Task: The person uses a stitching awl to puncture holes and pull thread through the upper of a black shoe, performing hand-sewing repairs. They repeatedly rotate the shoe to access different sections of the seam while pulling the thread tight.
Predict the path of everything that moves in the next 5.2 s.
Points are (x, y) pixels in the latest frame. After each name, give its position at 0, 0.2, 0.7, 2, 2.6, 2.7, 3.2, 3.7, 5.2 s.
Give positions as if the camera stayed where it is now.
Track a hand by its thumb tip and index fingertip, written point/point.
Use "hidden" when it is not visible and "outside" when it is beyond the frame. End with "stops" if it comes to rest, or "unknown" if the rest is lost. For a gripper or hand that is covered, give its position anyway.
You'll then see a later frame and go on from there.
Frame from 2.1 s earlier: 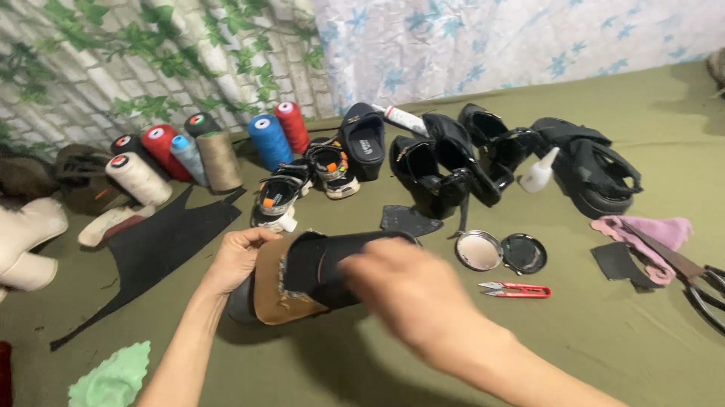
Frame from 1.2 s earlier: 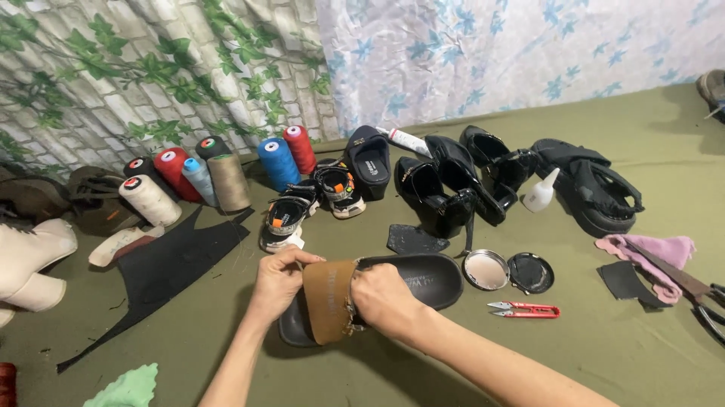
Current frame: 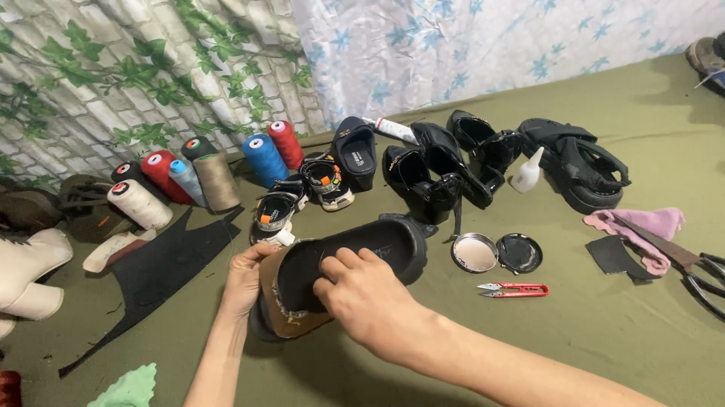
black slide sandal with tan strap: (334, 277) (340, 280) (354, 293) (348, 268) (359, 251) (359, 248) (355, 236) (356, 233) (366, 250)
left hand: (277, 258)/(279, 253) (285, 260)/(285, 254) (312, 264)/(308, 254) (293, 266)/(282, 265) (295, 274)/(287, 281) (299, 275)/(299, 266) (312, 250)/(315, 246) (316, 247)/(326, 239) (328, 245)/(326, 251)
right hand: (346, 297)/(337, 300) (335, 285)/(322, 279) (336, 283)/(351, 287) (371, 293)/(365, 292) (359, 256)/(360, 256) (355, 254)/(355, 249) (355, 244)/(350, 238) (356, 239)/(353, 236) (353, 252)/(344, 241)

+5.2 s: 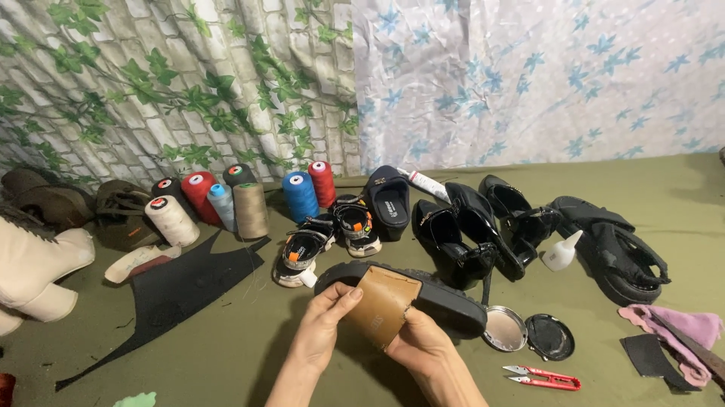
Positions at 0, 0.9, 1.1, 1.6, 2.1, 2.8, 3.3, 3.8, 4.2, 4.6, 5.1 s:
black slide sandal with tan strap: (397, 303) (402, 310) (400, 310) (402, 314) (405, 312) (394, 312) (379, 303) (381, 285) (385, 287) (386, 287) (384, 295)
left hand: (359, 292)/(357, 297) (358, 297)/(353, 308) (359, 296)/(354, 304) (355, 292)/(349, 300) (356, 292)/(350, 301) (353, 287)/(352, 294) (338, 285)/(341, 283) (338, 289)/(338, 286) (344, 290)/(350, 283) (343, 291)/(335, 292) (344, 290)/(350, 294)
right hand: (384, 303)/(373, 289) (378, 305)/(378, 295) (377, 305)/(378, 296) (380, 305)/(381, 297) (384, 306)/(385, 298) (377, 307)/(377, 299) (378, 304)/(369, 299) (387, 297)/(385, 287) (387, 298)/(381, 285) (384, 301)/(375, 285) (370, 315)/(358, 298)

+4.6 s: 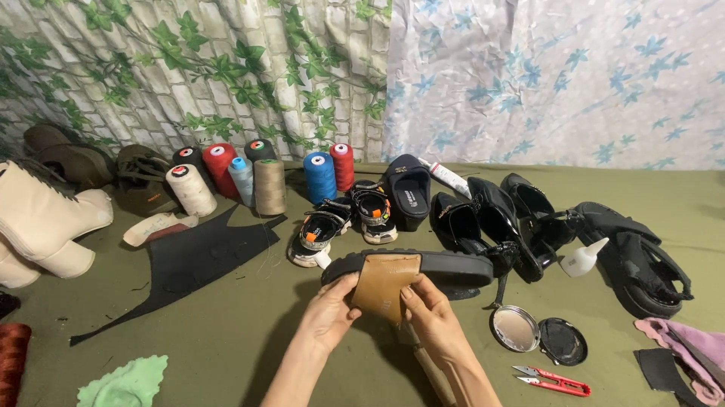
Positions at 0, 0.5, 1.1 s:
black slide sandal with tan strap: (403, 278) (401, 286) (397, 291)
left hand: (358, 278)/(351, 278) (359, 277)/(365, 281) (359, 277)/(342, 308)
right hand: (403, 292)/(394, 275) (389, 305)/(376, 286) (387, 302)/(376, 291)

